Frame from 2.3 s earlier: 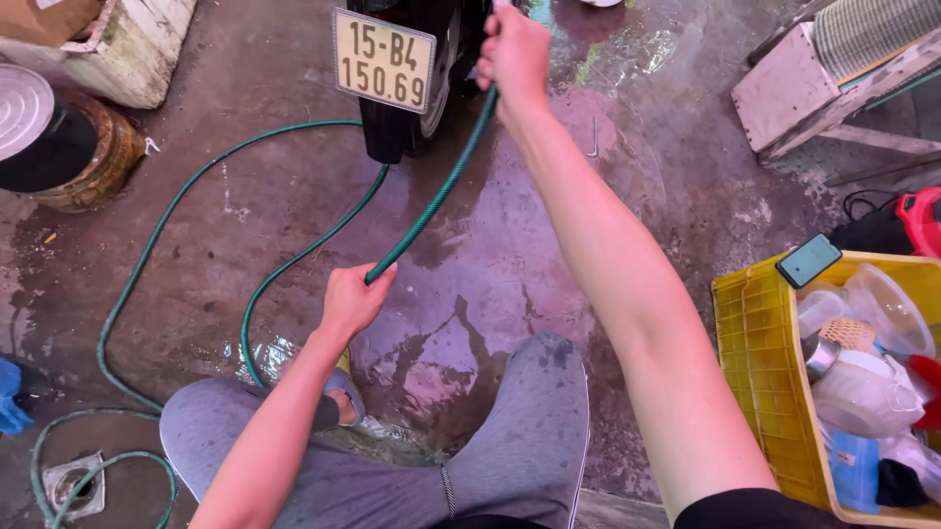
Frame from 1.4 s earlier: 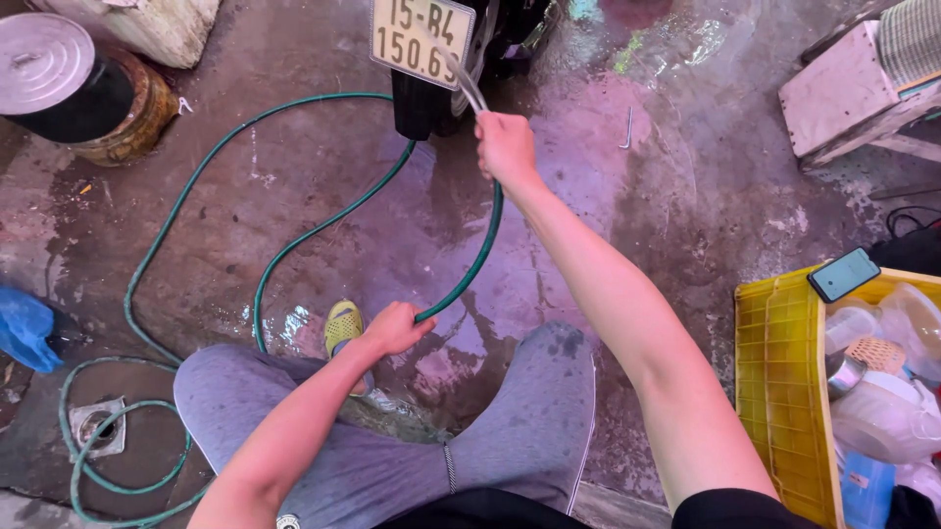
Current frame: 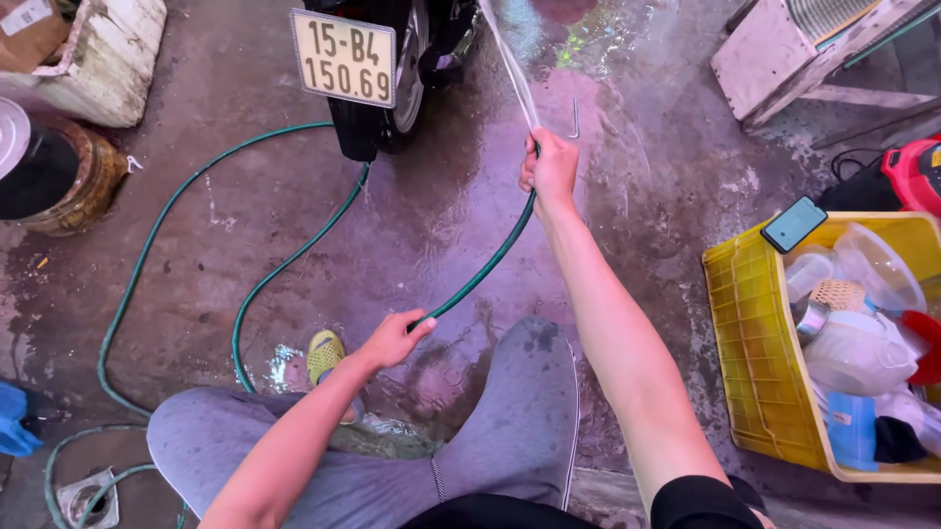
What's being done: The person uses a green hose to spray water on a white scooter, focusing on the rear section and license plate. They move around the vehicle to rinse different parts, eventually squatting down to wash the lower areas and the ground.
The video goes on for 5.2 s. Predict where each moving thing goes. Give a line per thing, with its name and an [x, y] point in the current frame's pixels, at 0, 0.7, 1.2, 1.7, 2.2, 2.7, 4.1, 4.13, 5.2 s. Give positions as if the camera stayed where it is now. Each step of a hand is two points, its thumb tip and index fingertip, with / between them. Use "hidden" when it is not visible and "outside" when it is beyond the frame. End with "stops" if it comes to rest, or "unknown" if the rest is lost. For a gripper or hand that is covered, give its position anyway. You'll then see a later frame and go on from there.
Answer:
green garden hose: [494, 260] [495, 257] [497, 267] [498, 307] [496, 275] [483, 278] [491, 229] [491, 232] [512, 201]
left hand: [433, 323]/[426, 334] [434, 315]/[421, 333] [436, 324]/[419, 343] [437, 357]/[419, 371] [440, 334]/[437, 343] [430, 341]/[420, 354] [453, 309]/[436, 326] [454, 313]/[436, 330] [477, 286]/[456, 306]
right hand: [533, 129]/[526, 150] [548, 128]/[537, 149] [541, 145]/[533, 166] [527, 194]/[522, 213] [536, 148]/[529, 167] [516, 152]/[509, 174] [503, 82]/[502, 93] [502, 89]/[500, 102] [545, 18]/[534, 45]

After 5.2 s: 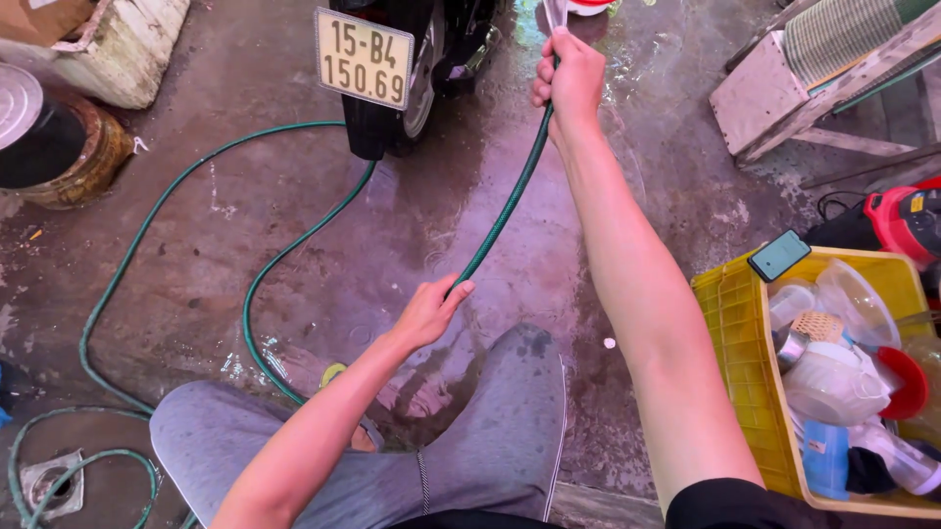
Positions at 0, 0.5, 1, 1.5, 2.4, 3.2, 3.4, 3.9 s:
green garden hose: [510, 204] [492, 287] [500, 270] [500, 286] [498, 304] [502, 262] [476, 252] [403, 202]
left hand: [470, 285]/[448, 303] [446, 353]/[426, 371] [455, 335]/[441, 351] [458, 344]/[441, 360] [460, 357]/[444, 373] [449, 318]/[435, 325] [413, 294]/[393, 300] [326, 229]/[289, 234]
right hand: [555, 34]/[543, 58] [504, 170]/[499, 186] [523, 142]/[520, 163] [522, 161]/[524, 181] [515, 177]/[516, 194] [533, 144]/[531, 160] [528, 141]/[527, 152] [467, 93]/[465, 111]

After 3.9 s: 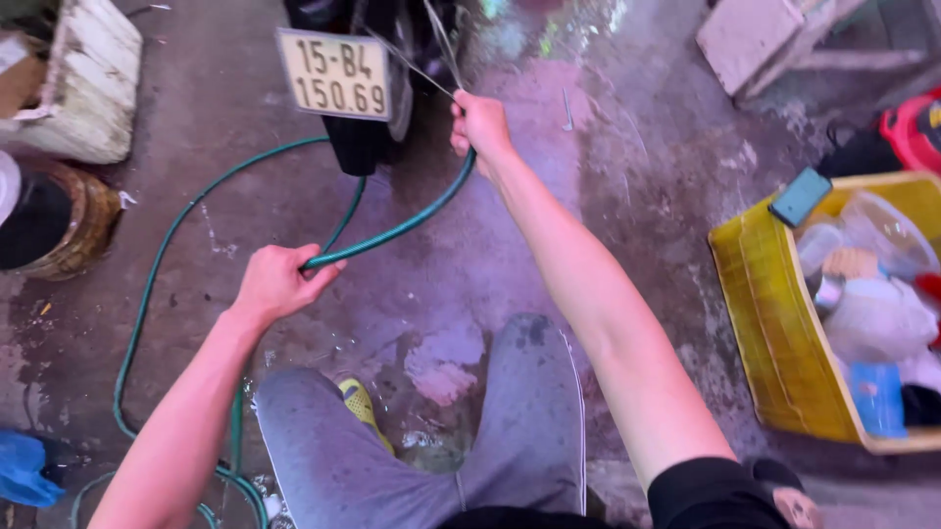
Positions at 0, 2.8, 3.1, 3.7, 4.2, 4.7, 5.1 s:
green garden hose: [412, 222] [523, 123] [507, 226] [509, 321] [532, 260] [549, 283] [547, 305]
left hand: [338, 265]/[302, 278] [446, 231]/[427, 235] [461, 333]/[459, 324] [527, 359]/[520, 381] [524, 323]/[521, 336] [522, 349]/[516, 370] [521, 367]/[513, 389]
right hand: [457, 94]/[457, 113] outside [498, 88]/[502, 106] [476, 233]/[473, 244] [525, 140]/[517, 160] [552, 160]/[543, 177] [545, 191]/[537, 210]

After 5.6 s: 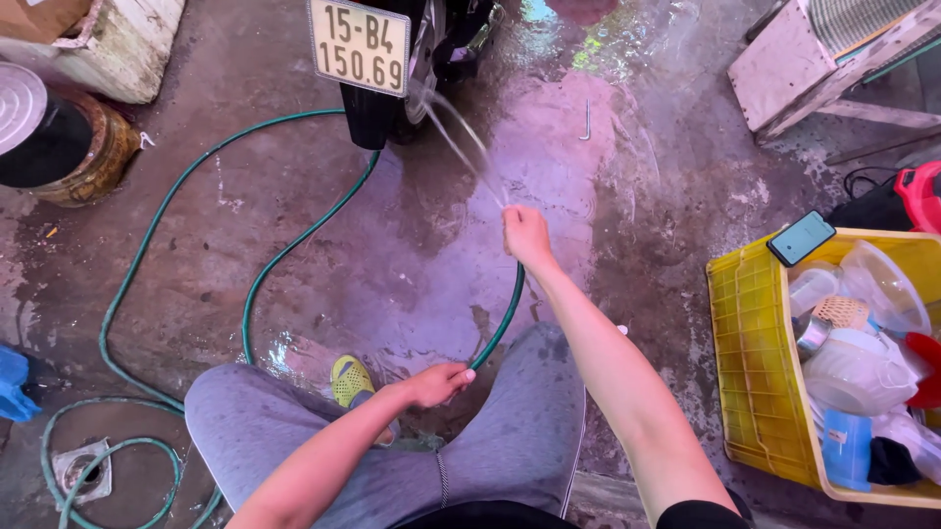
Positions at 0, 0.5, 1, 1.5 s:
green garden hose: [507, 316] [497, 281] [491, 313] [499, 289]
left hand: [474, 373]/[464, 390] [462, 338]/[454, 352] [453, 361]/[443, 370] [457, 348]/[450, 358]
right hand: [508, 210]/[502, 227] [520, 169]/[511, 184] [497, 213]/[491, 226] [514, 186]/[505, 204]

